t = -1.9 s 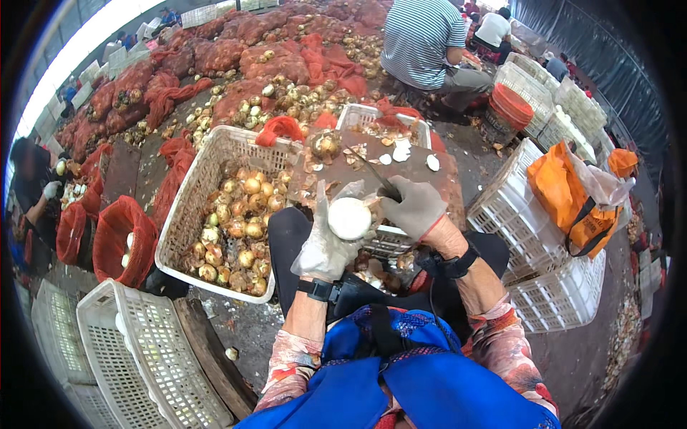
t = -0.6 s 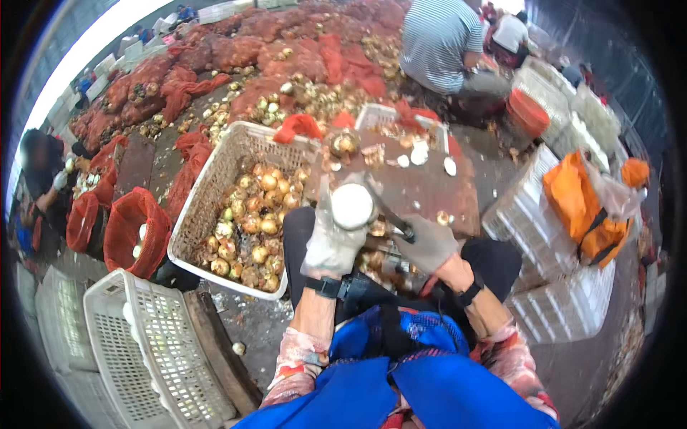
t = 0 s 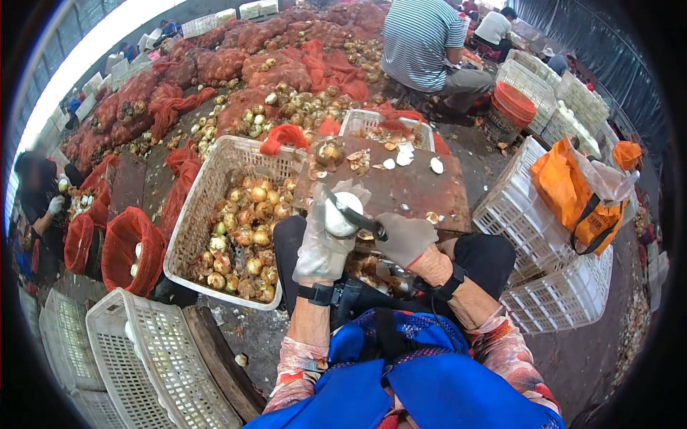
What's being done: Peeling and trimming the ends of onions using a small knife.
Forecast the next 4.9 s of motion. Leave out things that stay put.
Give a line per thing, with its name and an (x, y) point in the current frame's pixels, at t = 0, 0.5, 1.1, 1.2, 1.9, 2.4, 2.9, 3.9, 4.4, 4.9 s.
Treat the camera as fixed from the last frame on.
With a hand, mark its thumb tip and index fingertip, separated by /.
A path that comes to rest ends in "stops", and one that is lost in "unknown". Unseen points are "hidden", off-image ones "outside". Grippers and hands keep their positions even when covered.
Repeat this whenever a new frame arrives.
small curved knife: (359, 219) (380, 210) (358, 226) (379, 212) (418, 195) (402, 167) (371, 201) (395, 199) (388, 208) (388, 213)
peeled white onion: (342, 213) (336, 216) (343, 215) (340, 217) (391, 206) (361, 212) (340, 222) (315, 213) (117, 319) (82, 277)
left hand: (316, 201)/(342, 187) (321, 202)/(340, 188) (313, 199)/(346, 188) (310, 198)/(345, 189) (328, 197)/(357, 188) (334, 201)/(364, 193) (316, 208)/(338, 195) (281, 205)/(310, 188) (101, 328)/(110, 309) (72, 279)/(69, 264)
right hand: (378, 239)/(378, 225) (389, 227)/(394, 219) (385, 233)/(388, 225) (391, 227)/(396, 220) (415, 204)/(393, 202) (386, 199)/(385, 192) (363, 220)/(366, 206) (381, 221)/(386, 211) (382, 233)/(385, 226) (384, 235)/(387, 230)

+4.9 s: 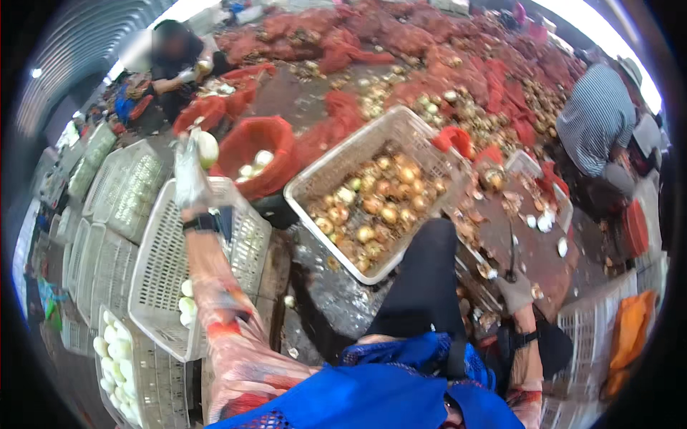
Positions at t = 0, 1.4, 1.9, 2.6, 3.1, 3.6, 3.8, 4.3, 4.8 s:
small curved knife: (512, 263) (524, 259) (523, 260) (524, 258) (512, 252) (533, 224) (524, 236) (516, 257) (520, 258)
large pale green onion: hidden hidden hidden (355, 216) (362, 223) (367, 210) (411, 183) (506, 237) (502, 233)
left hand: (194, 144)/(197, 129) (372, 188)/(364, 189) (361, 203)/(351, 197) (369, 199)/(354, 208) (355, 216)/(362, 208) (359, 194)/(363, 199) (405, 167)/(411, 170) (508, 235)/(506, 221) (511, 215)/(506, 214)
right hand: (499, 279)/(502, 276) (511, 271)/(511, 272) (511, 272)/(512, 272) (513, 269)/(513, 272) (503, 259)/(504, 268) (526, 227)/(523, 236) (523, 242)/(518, 251) (511, 261)/(505, 260) (516, 264)/(511, 266)

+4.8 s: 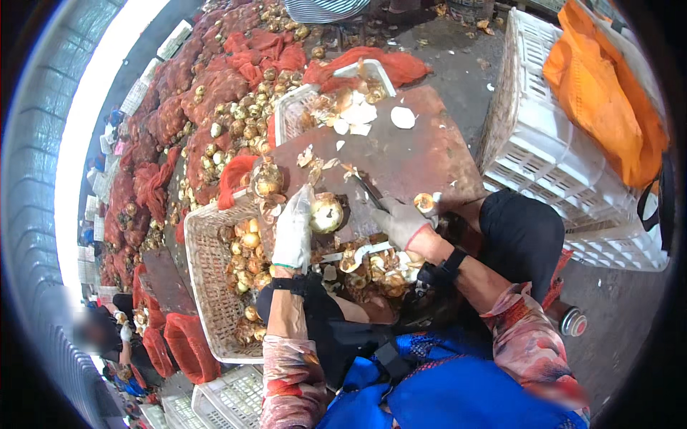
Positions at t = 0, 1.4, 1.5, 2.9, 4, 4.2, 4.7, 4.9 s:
small curved knife: (372, 197) (334, 210) (334, 208) (342, 215) (354, 212) (358, 207) (350, 204) (351, 214)
large pale green onion: (325, 213) (326, 207) (326, 206) (322, 208) (320, 208) (324, 207) (336, 203) (332, 206)
left hand: (307, 197)/(312, 191) (305, 189)/(313, 186) (305, 187)/(315, 184) (298, 188)/(309, 187) (296, 189)/(306, 186) (291, 196)/(308, 200) (326, 198)/(310, 190) (320, 205)/(302, 193)
right hand: (373, 213)/(377, 211) (338, 232)/(352, 223) (338, 228)/(353, 219) (345, 229)/(356, 222) (361, 229)/(361, 222) (365, 236)/(358, 224) (360, 230)/(355, 227) (356, 241)/(347, 229)

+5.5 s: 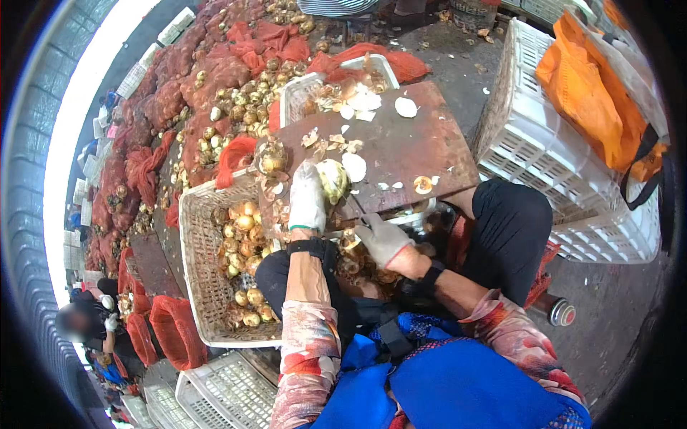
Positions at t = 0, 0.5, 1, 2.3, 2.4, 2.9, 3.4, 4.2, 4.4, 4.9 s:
small curved knife: (361, 211) (347, 198) (341, 182) (355, 193) (350, 198) (350, 183) (352, 182) (351, 180) (353, 183) (341, 184)
left hand: (312, 168)/(311, 165) (305, 161)/(306, 161) (314, 162)/(311, 154) (336, 188)/(309, 153) (335, 186)/(327, 164) (334, 188)/(322, 162) (337, 194)/(317, 159) (341, 197)/(321, 163) (348, 196)/(331, 167) (339, 199)/(326, 171)
right hand: (356, 233)/(361, 223) (346, 219)/(349, 199) (339, 191)/(348, 190) (365, 213)/(364, 204) (363, 217)/(361, 208) (358, 199)/(368, 194) (355, 198)/(361, 196) (354, 194)/(366, 189) (356, 197)/(367, 195) (356, 202)/(366, 196)

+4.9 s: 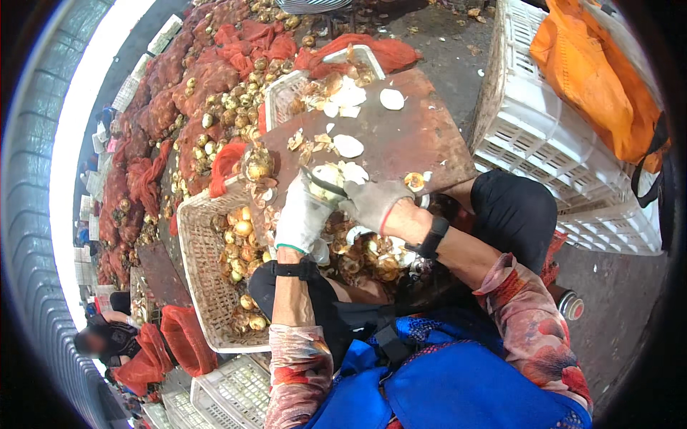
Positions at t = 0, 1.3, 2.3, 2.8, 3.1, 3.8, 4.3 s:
small curved knife: (328, 187) (340, 186) (353, 181) (353, 186) (355, 190) (328, 179) (330, 174)
large pale green onion: (326, 182) (316, 192) (326, 187) (325, 187) (326, 190) (315, 205) (323, 190)
left hand: (330, 200)/(314, 172) (333, 204)/(312, 176) (302, 191)/(309, 181) (307, 181)/(307, 165) (321, 176)/(318, 161) (298, 187)/(299, 182) (317, 179)/(309, 167)
right hand: (345, 204)/(356, 196) (346, 208)/(341, 197) (368, 204)/(359, 195) (369, 210)/(363, 201) (366, 201)/(367, 191) (330, 200)/(335, 190) (338, 185)/(343, 174)

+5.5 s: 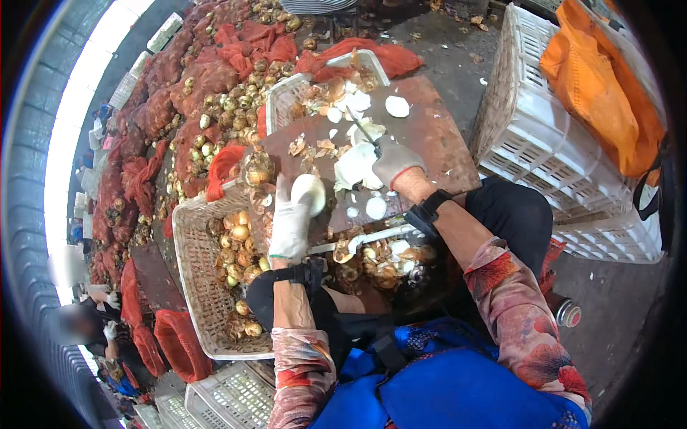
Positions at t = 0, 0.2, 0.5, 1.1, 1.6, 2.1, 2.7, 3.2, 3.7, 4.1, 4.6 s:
small curved knife: (369, 139) (372, 137) (328, 193) (288, 255) (303, 274) (319, 228) (277, 274) (336, 244) (286, 291) (289, 302) (344, 258)
large pale green onion: (308, 195) (284, 205) (258, 240) (262, 273) (253, 287) (254, 285) (261, 302) (252, 304) (262, 300) (264, 297) (269, 324)
left hand: (311, 193)/(287, 175) (253, 209)/(274, 189) (211, 253)/(249, 208) (216, 292)/(242, 242) (207, 302)/(238, 255) (208, 301)/(238, 253) (221, 319)/(254, 272) (220, 319)/(238, 275) (227, 309)/(241, 265) (234, 307)/(247, 272) (226, 325)/(242, 279)
right hand: (381, 159)/(382, 151) (385, 154)/(385, 145) (324, 223)/(333, 194) (324, 267)/(316, 248) (329, 286)/(327, 263) (318, 270)/(329, 243) (294, 300)/(283, 261) (345, 271)/(330, 238) (331, 303)/(309, 285) (334, 311)/(309, 293) (337, 270)/(322, 237)

